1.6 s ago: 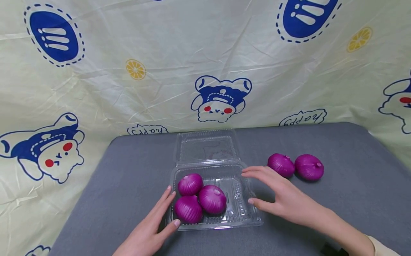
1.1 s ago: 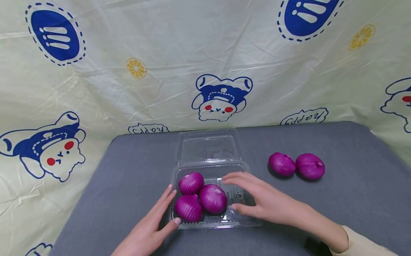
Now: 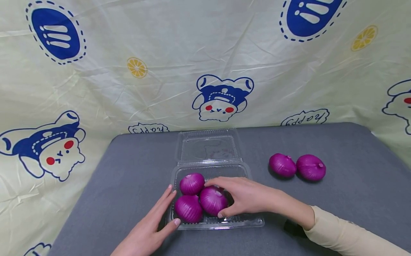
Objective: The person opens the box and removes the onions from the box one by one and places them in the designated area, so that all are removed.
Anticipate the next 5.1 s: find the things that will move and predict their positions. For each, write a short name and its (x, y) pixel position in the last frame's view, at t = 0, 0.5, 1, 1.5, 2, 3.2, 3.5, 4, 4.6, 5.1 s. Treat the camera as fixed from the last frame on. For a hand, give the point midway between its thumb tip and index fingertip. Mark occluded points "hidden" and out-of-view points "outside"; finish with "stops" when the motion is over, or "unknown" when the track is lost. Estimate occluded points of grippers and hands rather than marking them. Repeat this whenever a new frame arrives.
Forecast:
purple onion: (213, 201) (216, 197) (217, 193) (223, 189) (237, 193) (275, 189) (288, 187) (310, 187) (332, 188) (345, 189)
right hand: (217, 199) (219, 195) (222, 191) (229, 188) (243, 190) (278, 190) (291, 188) (312, 187) (334, 187) (347, 189)

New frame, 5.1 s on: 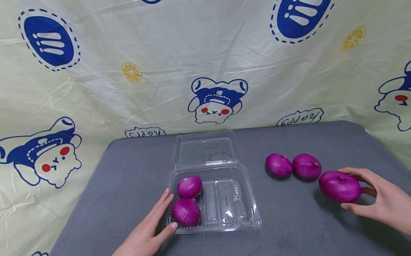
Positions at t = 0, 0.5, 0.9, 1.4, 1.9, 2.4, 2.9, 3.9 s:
purple onion: (340, 187) (343, 179) (343, 173) (337, 167) (333, 166) stops
right hand: (342, 186) (345, 179) (344, 173) (339, 168) (337, 166) (345, 165) (340, 171) (291, 188)

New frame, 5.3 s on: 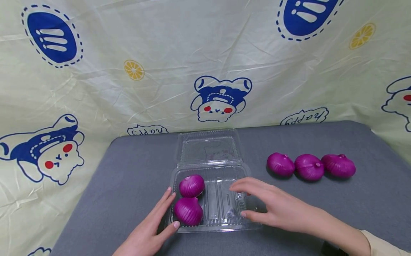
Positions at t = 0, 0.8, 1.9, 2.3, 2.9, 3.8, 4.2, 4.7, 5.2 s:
purple onion: (192, 186) (192, 186) (191, 188) (191, 189) (191, 188) (191, 185) (195, 183) (202, 184) (209, 188)
right hand: (241, 201) (218, 192) (200, 188) (199, 190) (198, 191) (199, 185) (202, 184) (209, 185) (217, 187)

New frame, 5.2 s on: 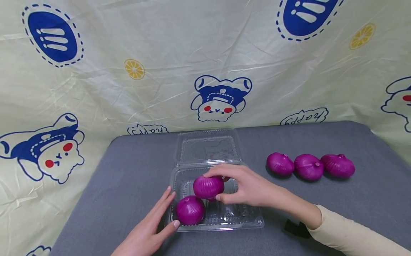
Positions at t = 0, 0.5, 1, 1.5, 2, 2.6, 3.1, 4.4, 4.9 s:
purple onion: (209, 187) (225, 187) (244, 187) (266, 188) (282, 190) (289, 194) (290, 193) stops
right hand: (217, 187) (234, 185) (253, 183) (276, 183) (291, 184) (298, 182) (297, 182) (293, 186) (282, 185)

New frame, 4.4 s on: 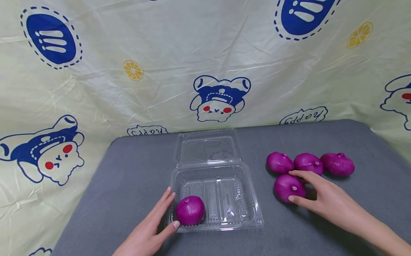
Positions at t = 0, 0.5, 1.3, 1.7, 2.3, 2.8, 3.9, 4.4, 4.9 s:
purple onion: (191, 210) (191, 210) (191, 210) (191, 210) (191, 210) (190, 212) (200, 207) (211, 206) (227, 203)
right hand: (293, 185) (282, 184) (238, 202) (222, 211) (205, 207) (194, 209) (204, 205) (217, 204) (233, 199)

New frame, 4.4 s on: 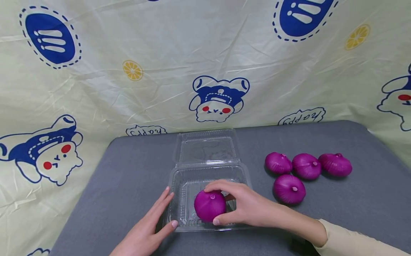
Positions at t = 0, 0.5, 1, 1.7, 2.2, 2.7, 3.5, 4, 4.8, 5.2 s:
purple onion: (210, 206) (225, 203) (242, 206) (268, 211) (289, 207) (308, 200) (335, 191) (330, 188) (322, 189) (321, 189)
right hand: (216, 204) (232, 199) (250, 203) (276, 209) (296, 206) (314, 198) (341, 184) (332, 184) (323, 185) (323, 186)

